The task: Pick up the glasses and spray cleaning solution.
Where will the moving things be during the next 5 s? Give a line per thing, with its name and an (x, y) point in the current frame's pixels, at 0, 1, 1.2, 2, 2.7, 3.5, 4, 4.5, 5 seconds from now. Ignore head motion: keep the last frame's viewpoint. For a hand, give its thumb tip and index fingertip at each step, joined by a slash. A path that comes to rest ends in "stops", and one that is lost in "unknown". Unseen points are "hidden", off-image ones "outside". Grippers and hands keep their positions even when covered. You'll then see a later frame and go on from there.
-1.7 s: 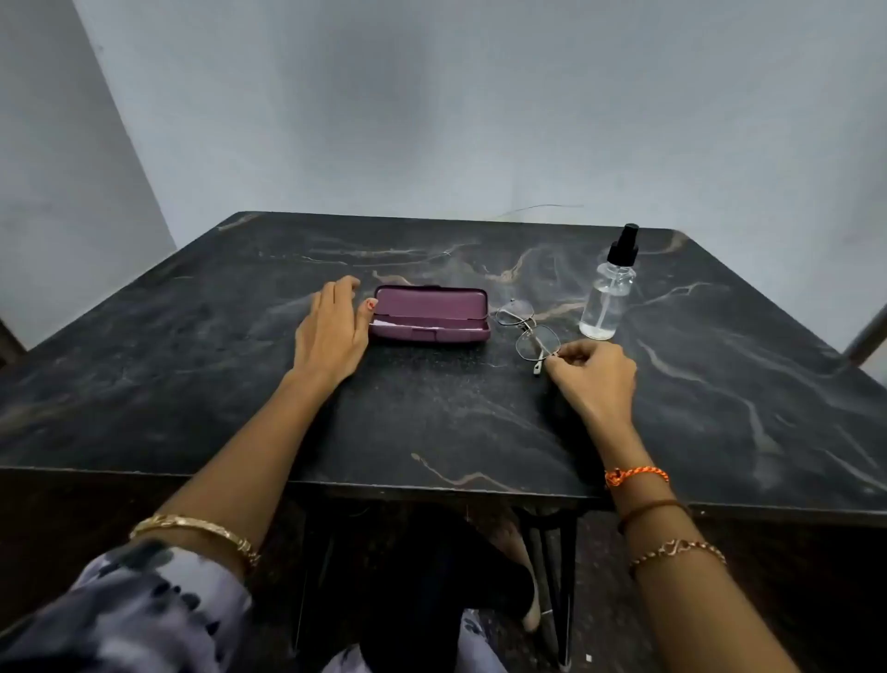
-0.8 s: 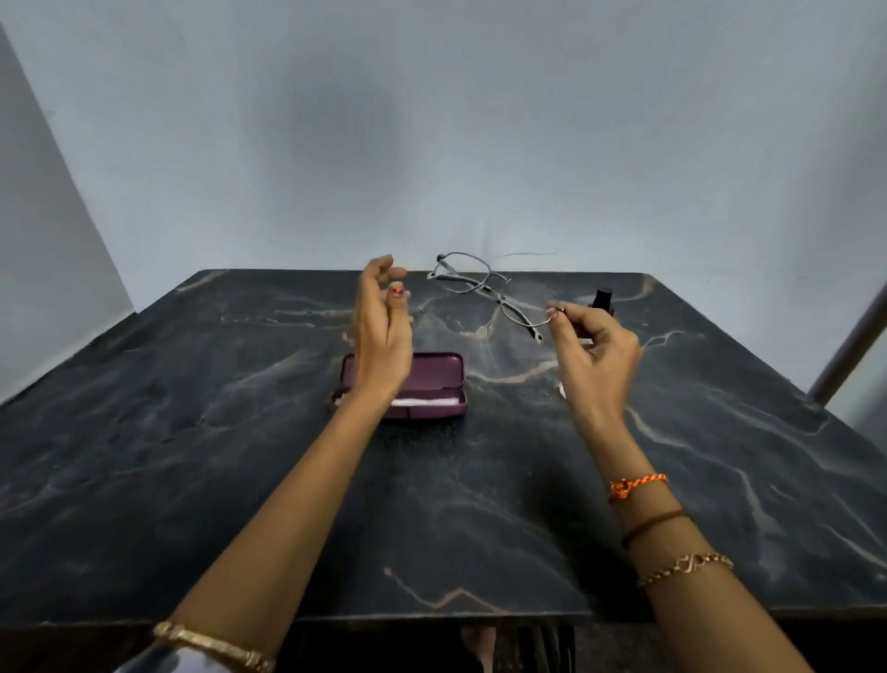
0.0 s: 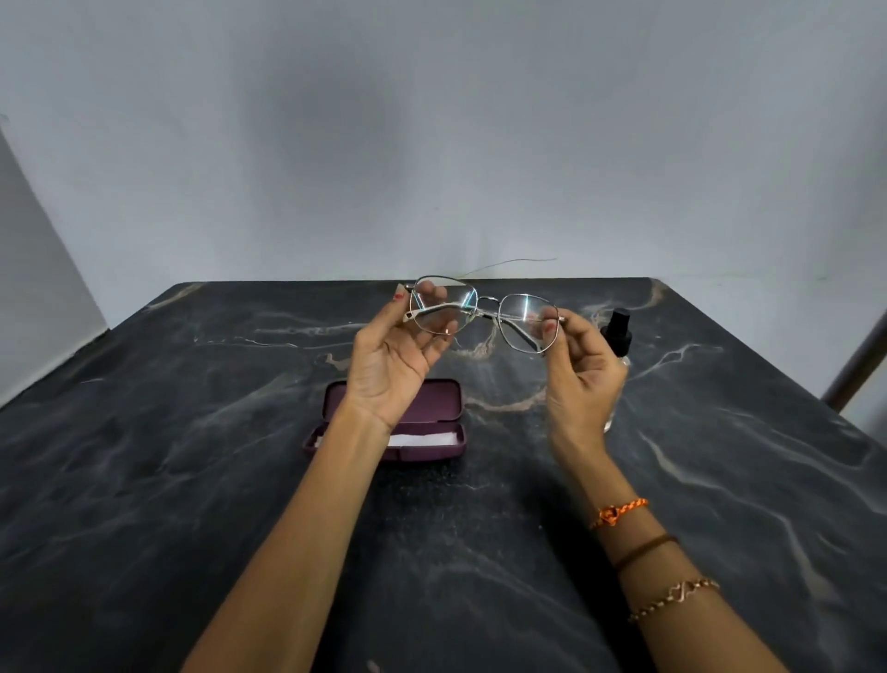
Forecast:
wire-frame glasses: (486, 312) (492, 316) (496, 319) (496, 329) (510, 303) (538, 258) (541, 277) (550, 291) (556, 299)
left hand: (417, 291)/(434, 292) (411, 300)/(412, 286) (415, 305)/(416, 293) (420, 321)/(426, 314) (439, 294)/(442, 276) (464, 277)/(464, 266) (472, 294)/(474, 284) (482, 301)/(485, 293) (489, 305)/(494, 299)
right hand: (546, 325)/(550, 309) (558, 323)/(564, 307) (571, 319)/(570, 304) (576, 319)/(575, 302) (568, 350)/(596, 270) (605, 322)/(620, 289) (559, 368)/(583, 294) (559, 363)/(579, 293) (570, 361)/(593, 291)

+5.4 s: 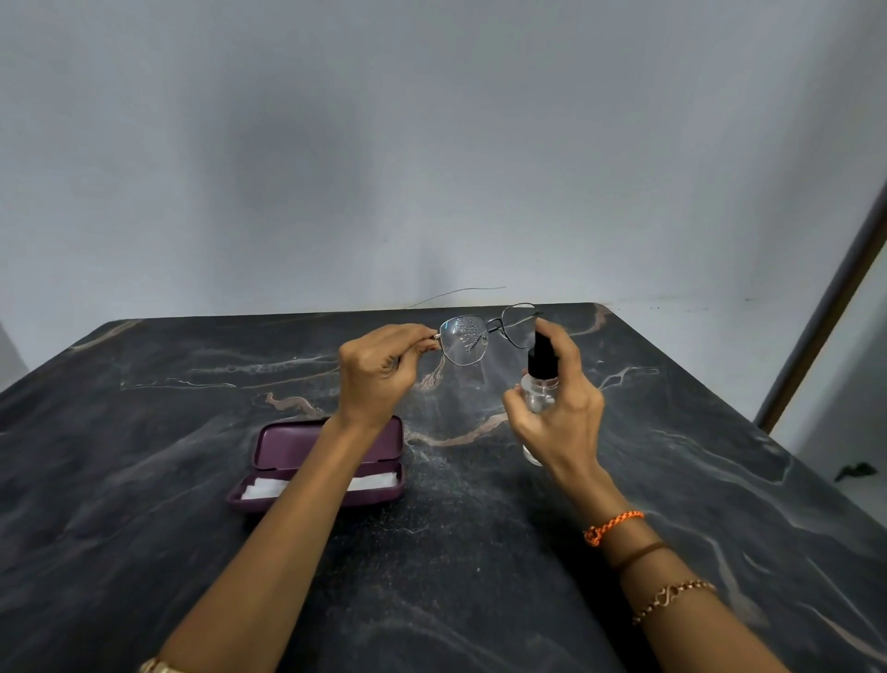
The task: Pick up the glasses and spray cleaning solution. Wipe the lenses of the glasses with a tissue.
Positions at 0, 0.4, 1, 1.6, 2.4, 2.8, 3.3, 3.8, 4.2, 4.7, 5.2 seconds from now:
wire-frame glasses: (492, 332) (489, 330) (489, 326) (494, 334) (297, 338) (312, 350) (312, 351) (311, 347) (336, 365) (347, 366) (382, 389)
clear spray bottle with black nozzle: (541, 391) (565, 388) (561, 396) (549, 405) stops
white tissue: (352, 483) (352, 483) (352, 483) (352, 483) (352, 483) (330, 480) (336, 468) (376, 401) (430, 377) (440, 372) (447, 368)
left hand: (427, 340)/(430, 335) (419, 339)/(425, 331) (420, 336)/(424, 328) (428, 348)/(429, 338) (216, 358)/(216, 350) (229, 359)/(228, 354) (230, 360)/(228, 354) (226, 360)/(224, 352) (254, 375)/(251, 367) (263, 378)/(262, 366) (302, 399)/(305, 391)
right hand: (515, 386)/(536, 319) (544, 378)/(569, 317) (540, 388)/(596, 323) (518, 371)/(594, 319) (354, 472)/(365, 472) (354, 478)/(376, 470) (351, 446)/(362, 458) (390, 383)/(364, 392) (450, 363)/(412, 361) (430, 381)/(420, 361) (435, 376)/(453, 367)

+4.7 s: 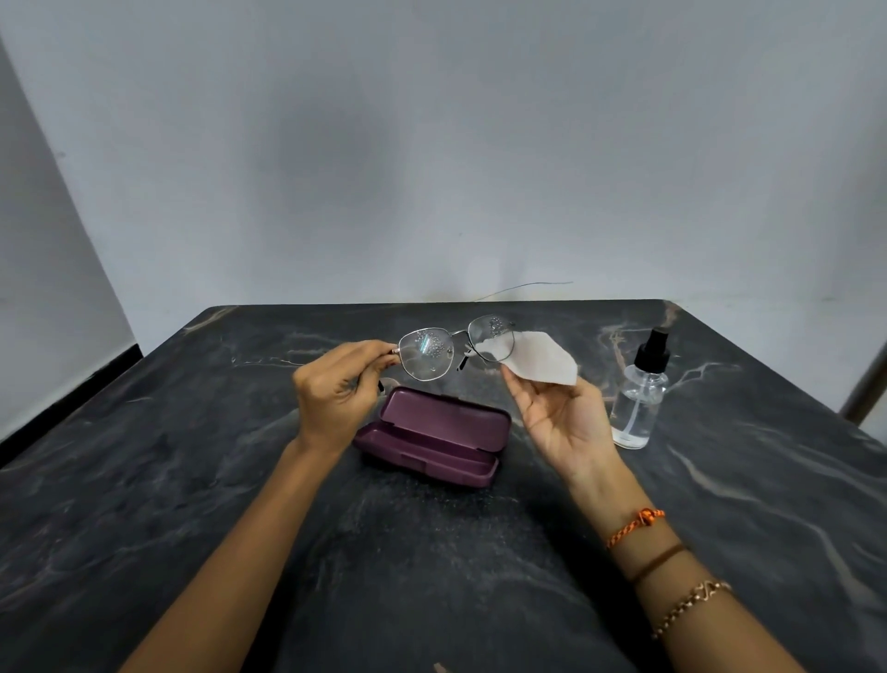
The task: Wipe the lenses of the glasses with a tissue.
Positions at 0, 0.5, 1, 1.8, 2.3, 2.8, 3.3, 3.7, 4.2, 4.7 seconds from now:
wire-frame glasses: (459, 346) (493, 367) (500, 375) (504, 370) (504, 369) (501, 369) (503, 366) (514, 372) (512, 367) (507, 374)
white tissue: (534, 357) (540, 353) (537, 355) (540, 363) (536, 368) (533, 366) (537, 362) (551, 347) (551, 358) (538, 366)
left hand: (385, 354)/(386, 343) (421, 374)/(426, 367) (432, 385)/(437, 374) (427, 374)/(434, 369) (418, 372)/(430, 366) (417, 374)/(432, 368) (411, 373)/(428, 366) (428, 386)/(446, 378) stops
right hand: (533, 363)/(525, 344) (536, 359)/(556, 350) (547, 343)/(542, 340) (539, 350)/(549, 336) (541, 352)/(541, 344) (535, 352)/(536, 340) (537, 353)/(541, 339) (560, 333)/(553, 335) (543, 353)/(542, 343) (530, 359)/(534, 345)

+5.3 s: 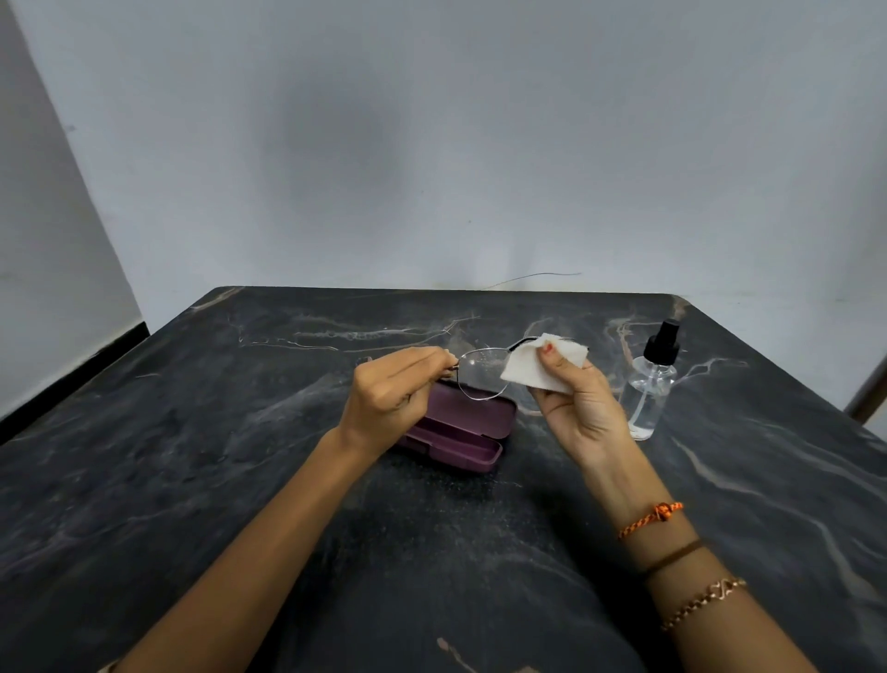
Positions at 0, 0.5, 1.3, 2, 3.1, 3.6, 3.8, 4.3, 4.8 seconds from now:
wire-frame glasses: (507, 365) (500, 356) (509, 356) (529, 356) (516, 364) (522, 359) (519, 359) (531, 334) (516, 297)
white tissue: (541, 364) (534, 365) (542, 365) (567, 344) (550, 353) (562, 361) (568, 352) (586, 342) (558, 352)
left hand: (432, 363)/(447, 354) (417, 343)/(427, 339) (420, 352)/(435, 347) (439, 376)/(459, 374) (432, 373)/(450, 362) (431, 366)/(446, 360) (433, 368)/(449, 362) (454, 332)/(458, 324) (451, 319)/(456, 312)
right hand: (536, 345)/(543, 336) (533, 352)/(535, 342) (543, 352)/(542, 340) (562, 332)/(565, 324) (551, 334)/(552, 326) (558, 350)/(558, 335) (570, 336)/(571, 335) (607, 329)/(589, 325) (582, 336)/(556, 333)

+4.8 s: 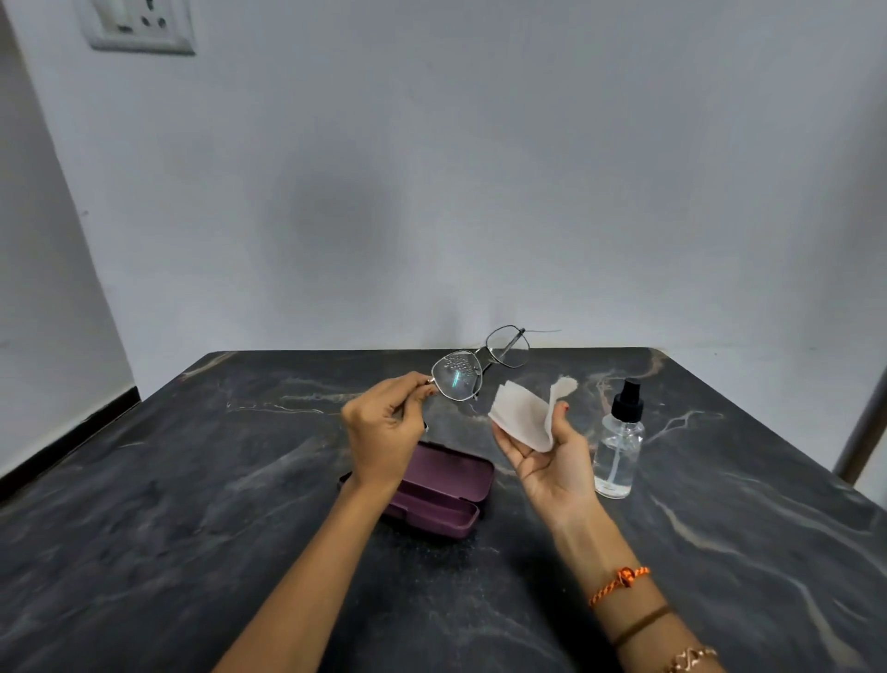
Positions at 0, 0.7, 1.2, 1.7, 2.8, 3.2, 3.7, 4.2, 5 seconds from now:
wire-frame glasses: (484, 361) (537, 409) (531, 400) (551, 388) (547, 380) (558, 390) (562, 393) (551, 392) (543, 396)
white tissue: (529, 412) (508, 419) (492, 424) (518, 419) (506, 407) (517, 396) (514, 404) (500, 416) (505, 431)
left hand: (424, 383)/(428, 377) (460, 427)/(472, 423) (440, 411)/(462, 411) (467, 429)/(480, 437) (473, 422)/(480, 426) (471, 430)/(482, 425) (474, 426)/(482, 423) (442, 414)/(464, 424) (447, 410)/(463, 414)
right hand: (551, 395)/(526, 394) (522, 399)/(501, 399) (497, 402)/(486, 402) (518, 391)/(512, 403) (530, 386)/(499, 388) (525, 391)/(521, 389) (511, 394)/(509, 391) (499, 412)/(499, 400) (494, 427)/(496, 412)

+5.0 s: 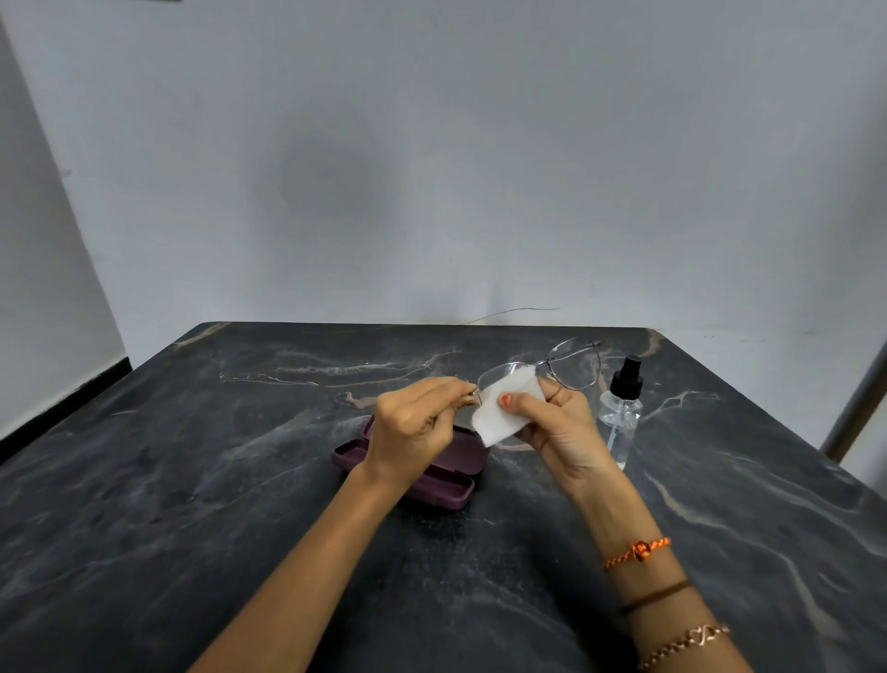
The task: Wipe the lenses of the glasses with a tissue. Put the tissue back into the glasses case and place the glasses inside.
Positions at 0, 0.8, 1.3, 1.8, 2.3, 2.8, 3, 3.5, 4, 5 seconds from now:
wire-frame glasses: (543, 370) (553, 367) (559, 371) (558, 360) (546, 373) (505, 360) (466, 335) (477, 353) (483, 361) (496, 384)
white tissue: (504, 405) (516, 405) (511, 389) (520, 389) (504, 402) (519, 403) (528, 403) (531, 435) (527, 459) (527, 459)
left hand: (445, 383)/(462, 387) (457, 389)/(471, 389) (456, 388)/(470, 403) (465, 399)/(475, 394) (449, 382)/(463, 387) (415, 368)/(428, 357) (387, 354)/(388, 336) (395, 358)/(397, 341) (401, 360)/(400, 347) (411, 377)/(423, 364)
right hand: (493, 401)/(495, 386) (500, 393)/(503, 397) (499, 378)/(494, 373) (514, 375)/(511, 374) (490, 395)/(492, 383) (509, 392)/(504, 385) (520, 393)/(519, 388) (535, 407)/(542, 397) (533, 435)/(536, 395) (560, 367)/(542, 372)

